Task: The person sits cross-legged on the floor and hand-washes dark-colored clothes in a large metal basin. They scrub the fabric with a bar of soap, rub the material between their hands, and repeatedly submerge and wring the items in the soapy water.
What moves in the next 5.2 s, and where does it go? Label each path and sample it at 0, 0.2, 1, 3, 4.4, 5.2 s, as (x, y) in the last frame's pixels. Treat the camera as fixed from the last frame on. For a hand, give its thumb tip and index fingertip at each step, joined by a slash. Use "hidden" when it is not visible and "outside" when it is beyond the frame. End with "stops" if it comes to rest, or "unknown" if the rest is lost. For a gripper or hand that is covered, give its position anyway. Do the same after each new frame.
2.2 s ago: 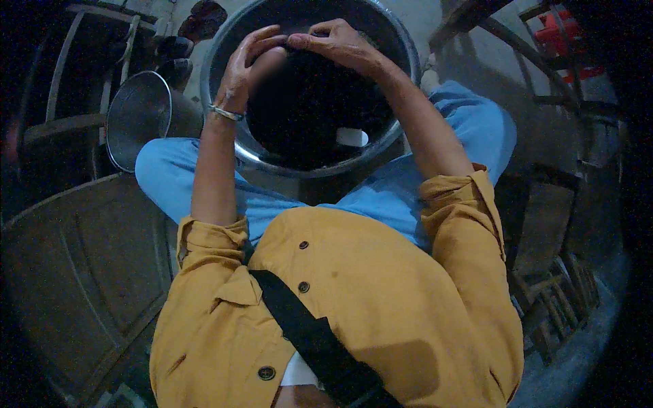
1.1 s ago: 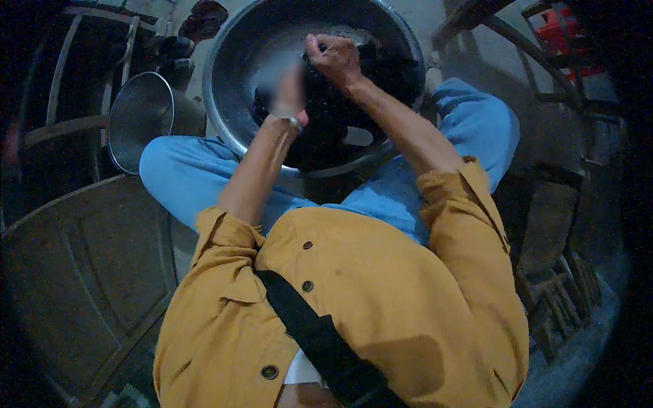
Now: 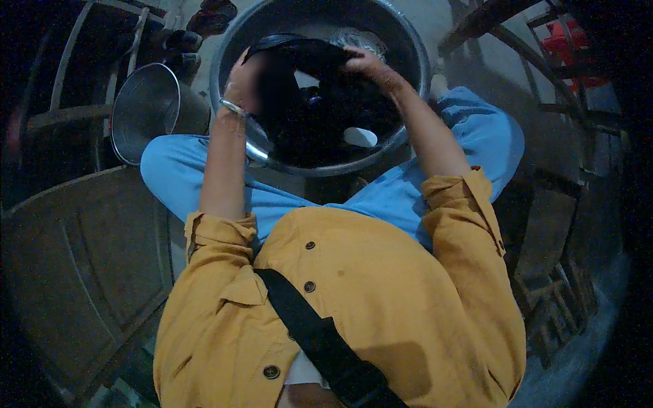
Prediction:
black wet garment: (311, 100) (321, 95) (315, 115) (339, 77) (315, 96) (322, 94)
white bar of soap: (359, 137) (359, 137) (359, 137) hidden (357, 101) (339, 48)
left hand: (276, 70)/(280, 55) (290, 59)/(295, 53) (293, 51)/(277, 48) (294, 62)/(296, 58) (286, 143)/(291, 127) (314, 116)/(305, 100)
right hand: (343, 68)/(337, 52) (353, 46)/(344, 30) (326, 51)/(334, 42) (385, 41)/(388, 38) (364, 112)/(364, 107) (334, 74)/(332, 67)

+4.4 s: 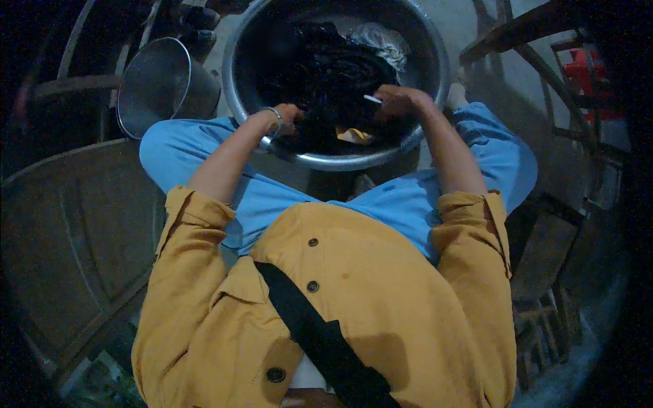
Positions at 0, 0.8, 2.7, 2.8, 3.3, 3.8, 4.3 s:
black wet garment: (332, 87) (337, 88) (364, 61) (354, 55) (307, 81) (312, 59) (332, 70)
white bar of soap: (373, 99) (355, 49) hidden hidden (345, 83) (413, 14) (375, 71)
left hand: (295, 130)/(302, 114) (326, 108)/(319, 90) (317, 87)/(317, 72) (294, 56)/(299, 51) (270, 46)/(279, 43) (185, 15)/(212, 10) (348, 100)/(331, 97)
right hand: (379, 111)/(380, 106) (352, 71)/(352, 62) (393, 6)/(414, 8) (446, 4)/(455, 7) (347, 89)/(359, 75) (383, 30)/(386, 24) (382, 81)/(390, 72)

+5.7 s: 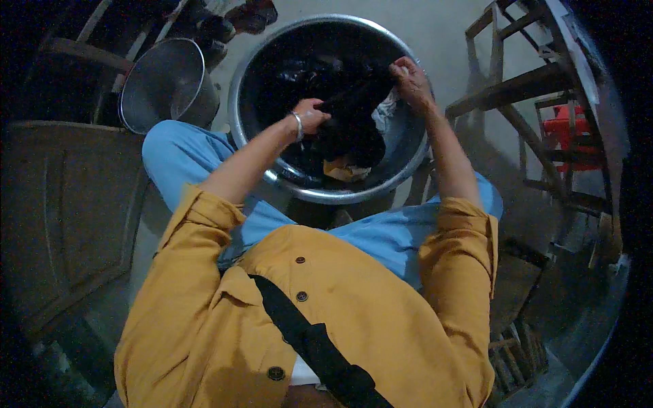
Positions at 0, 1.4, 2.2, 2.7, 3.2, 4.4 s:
black wet garment: (354, 114) (320, 105) (328, 134) (331, 135) (314, 151) (319, 150)
left hand: (329, 117)/(324, 105) (265, 93)/(264, 73) (311, 114)/(325, 117) (321, 140)/(327, 141) (339, 155)/(340, 130) (330, 125)/(340, 121)
right hand: (393, 66)/(393, 67) (400, 73)/(404, 65) (319, 149)/(328, 140) (294, 164)/(298, 156) (305, 136)/(302, 119) (334, 121)/(335, 107)

